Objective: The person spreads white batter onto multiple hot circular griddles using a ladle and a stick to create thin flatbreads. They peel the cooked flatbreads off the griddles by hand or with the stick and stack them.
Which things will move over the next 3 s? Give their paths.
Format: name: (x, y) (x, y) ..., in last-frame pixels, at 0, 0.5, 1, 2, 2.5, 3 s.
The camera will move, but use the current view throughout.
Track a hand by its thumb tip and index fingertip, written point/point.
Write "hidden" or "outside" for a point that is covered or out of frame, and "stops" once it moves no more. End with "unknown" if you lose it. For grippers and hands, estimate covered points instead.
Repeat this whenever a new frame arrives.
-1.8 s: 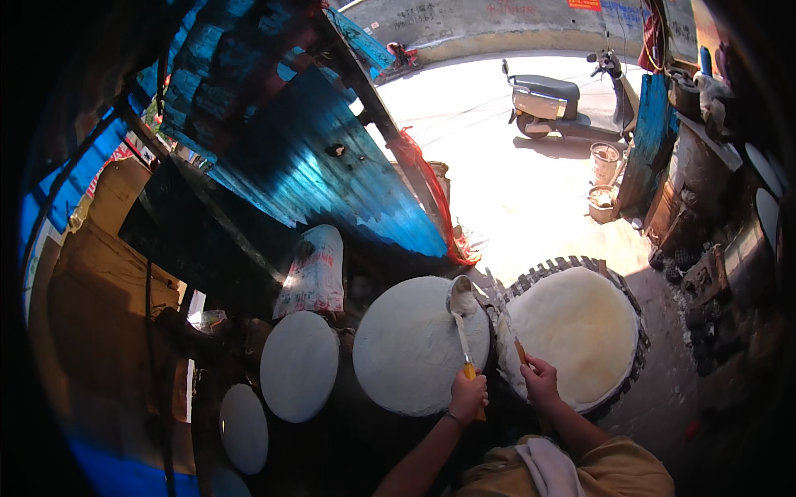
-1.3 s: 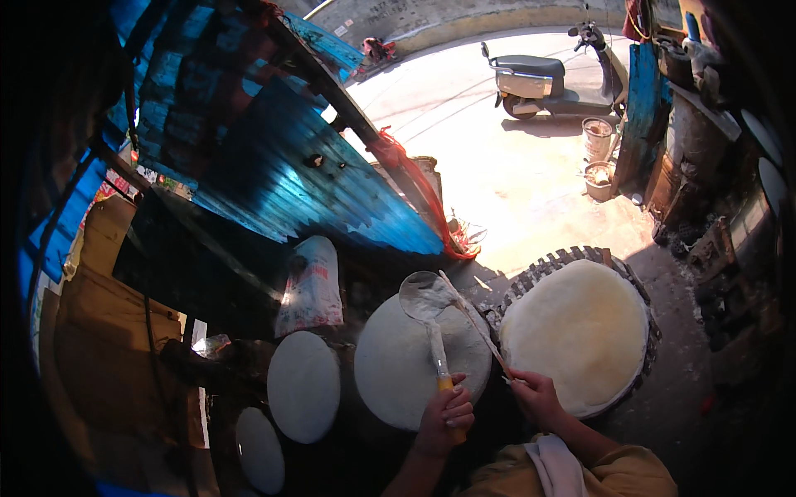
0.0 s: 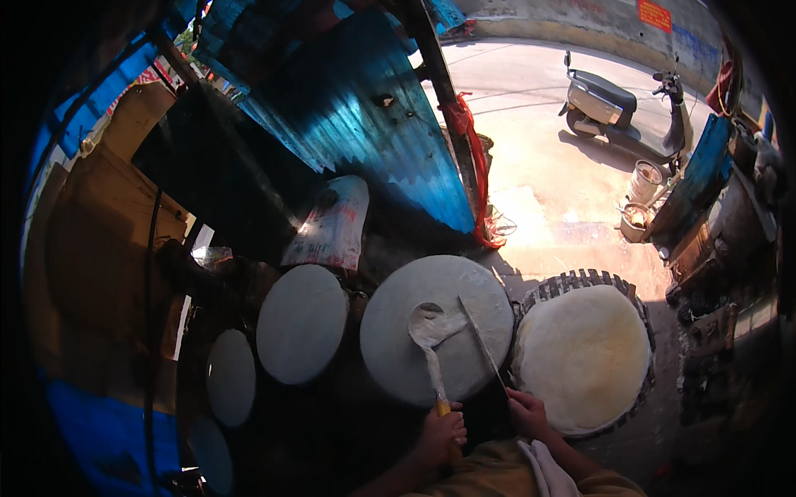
metal ladle with yellow handle: (433, 364) (410, 374) (354, 379) outside outside outside
long flat wooden stick: (485, 348) (452, 351) (452, 389) (264, 426) (207, 413) (203, 396)
left hand: (461, 415)/(460, 405) (434, 419)/(440, 412) (366, 411)/(375, 406) outside outside outside
right hand: (509, 402)/(504, 391) (493, 416)/(484, 405) (509, 404)/(506, 392) (300, 448)/(300, 444) (220, 427)/(222, 426) (217, 408)/(218, 409)

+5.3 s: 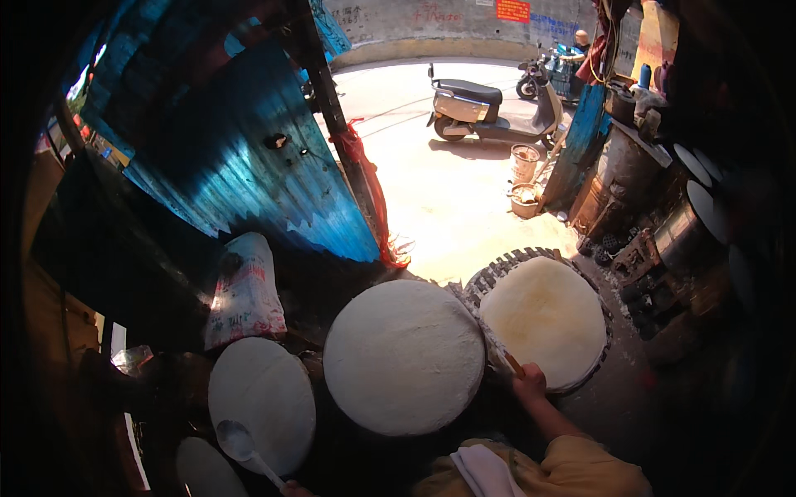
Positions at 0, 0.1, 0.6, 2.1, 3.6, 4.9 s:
metal ladle with yellow handle: (259, 463) (261, 478) outside hidden outside outside
long flat wooden stick: (494, 338) (480, 329) (284, 437) outside outside outside
left hand: (288, 489)/(289, 493) (287, 492)/(285, 486) outside unknown
right hand: (517, 373)/(521, 375) (506, 371)/(512, 373) (353, 446)/(338, 447) outside outside outside

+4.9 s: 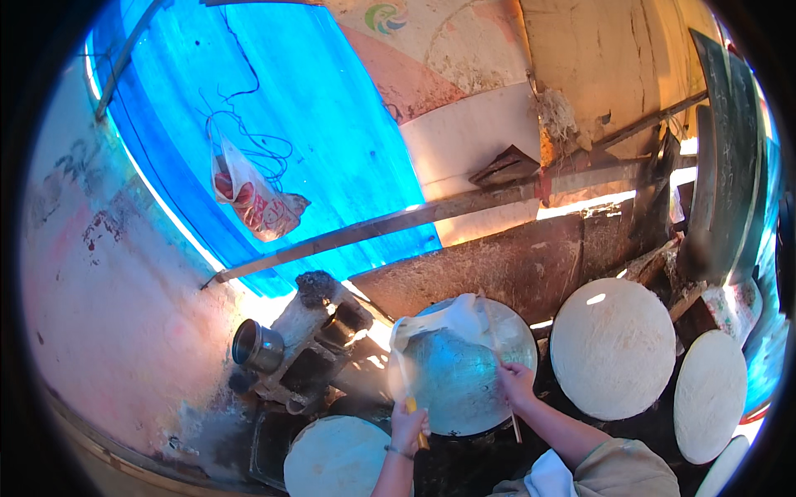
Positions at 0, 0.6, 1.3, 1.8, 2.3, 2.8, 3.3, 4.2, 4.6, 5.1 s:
metal ladle with yellow handle: (404, 376) (392, 431) (347, 447) (341, 451) (347, 463) (366, 458) (378, 495) outside outside outside
long flat wooden stick: (501, 367) (467, 347) (482, 347) (450, 373) (482, 391) (527, 386) (456, 417) (523, 418) (535, 399) (535, 366)
left hand: (426, 412)/(416, 394) (414, 482)/(409, 477) outside/(388, 490) outside/(387, 484) outside/(389, 492) outside/(405, 487) outside outside outside outside
right hand: (497, 367)/(496, 367) (488, 363)/(489, 359) (507, 346)/(505, 344) (496, 372)/(492, 369) (526, 374)/(519, 374) (556, 374)/(547, 371) (480, 435)/(468, 422) (533, 437)/(536, 446) (550, 425)/(546, 420) (534, 377)/(531, 372)

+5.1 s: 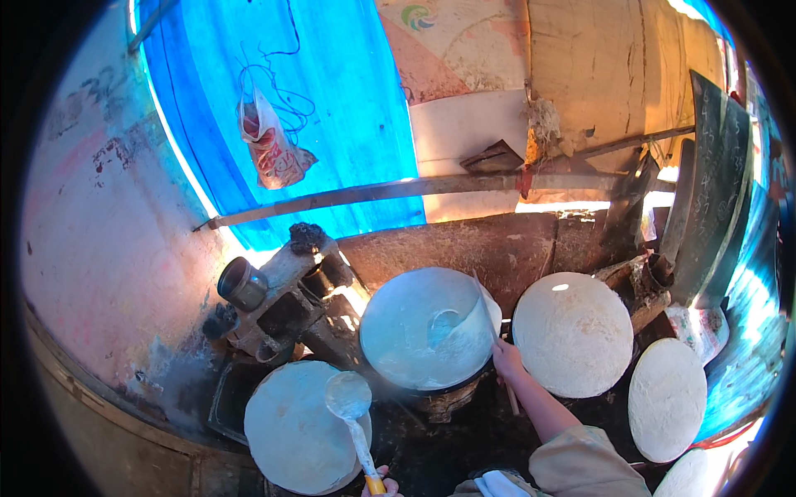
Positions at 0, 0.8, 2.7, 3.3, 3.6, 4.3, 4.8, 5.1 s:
metal ladle with yellow handle: (358, 439) (379, 432) outside outside outside outside outside outside
long flat wooden stick: (496, 338) (452, 372) (483, 361) (422, 343) (293, 445) (280, 422) (510, 491) hidden
thin round flatbread: (306, 426) (306, 426) (306, 426) (306, 426) (306, 426) (293, 419) (529, 479) (666, 478)
left hand: (378, 487)/(386, 467) (390, 481)/(399, 461) outside outside outside outside outside outside
right hand: (494, 347)/(492, 344) (458, 387)/(455, 378) (485, 390)/(485, 385) (445, 362)/(438, 348) (339, 471)/(343, 452) (324, 458)/(335, 458) outside unknown

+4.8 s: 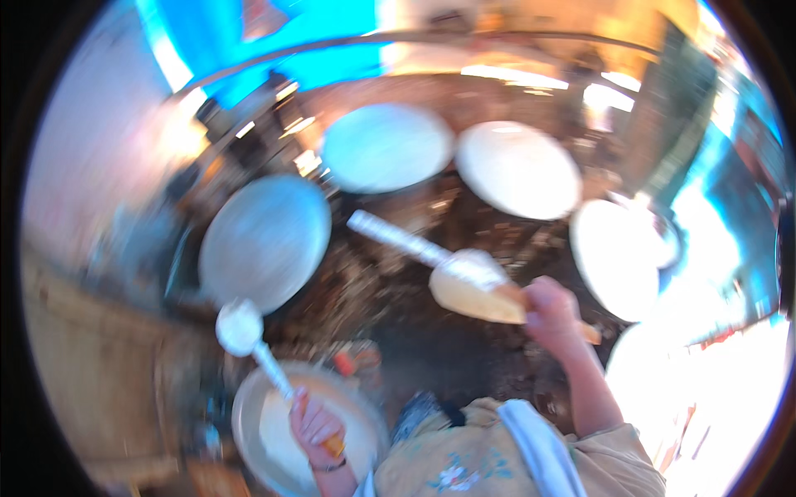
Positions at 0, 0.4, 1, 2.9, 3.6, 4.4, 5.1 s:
metal ladle with yellow handle: (271, 369) (424, 336) (564, 339) outside (260, 493) (278, 221) (231, 240)
long flat wooden stick: (460, 271) (683, 351) hidden (304, 436) (283, 426) (312, 230) (307, 237)
thin round flatbread: (478, 288) (620, 333) (582, 485) hidden hidden hidden hidden
left hand: (296, 398)/(297, 399) (418, 367)/(427, 382) (556, 359)/(544, 373) outside outside (297, 239)/(287, 231) (248, 268)/(237, 253)
right hand: (532, 306)/(530, 303) (665, 390)/(664, 392) outside (380, 419)/(357, 416) (331, 423)/(310, 420) (337, 263)/(336, 253) (306, 252)/(305, 245)

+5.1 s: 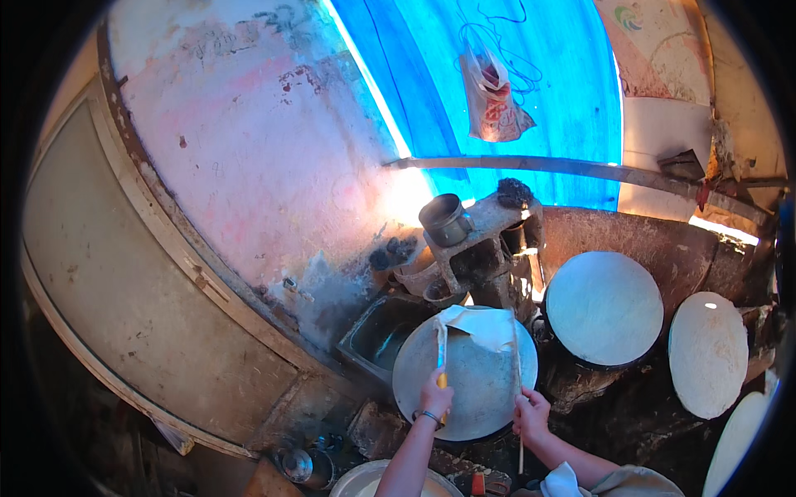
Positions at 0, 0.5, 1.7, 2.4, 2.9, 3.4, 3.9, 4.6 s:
metal ladle with yellow handle: (442, 354) (411, 380) (359, 443) (337, 471) (357, 480) outside outside outside
long flat wooden stick: (517, 385) (467, 378) (476, 361) (463, 364) (479, 394) (469, 413) (460, 455) (505, 442)
left hand: (449, 389)/(442, 367) (432, 416)/(422, 400) (393, 495)/(396, 484) outside outside/(387, 496) outside outside outside
right hand: (511, 400)/(512, 391) (474, 385)/(475, 380) (506, 363)/(500, 359) (499, 360)/(493, 358) (516, 382)/(508, 380) (501, 422)/(493, 417) (460, 468)/(462, 474) (497, 457)/(499, 465)

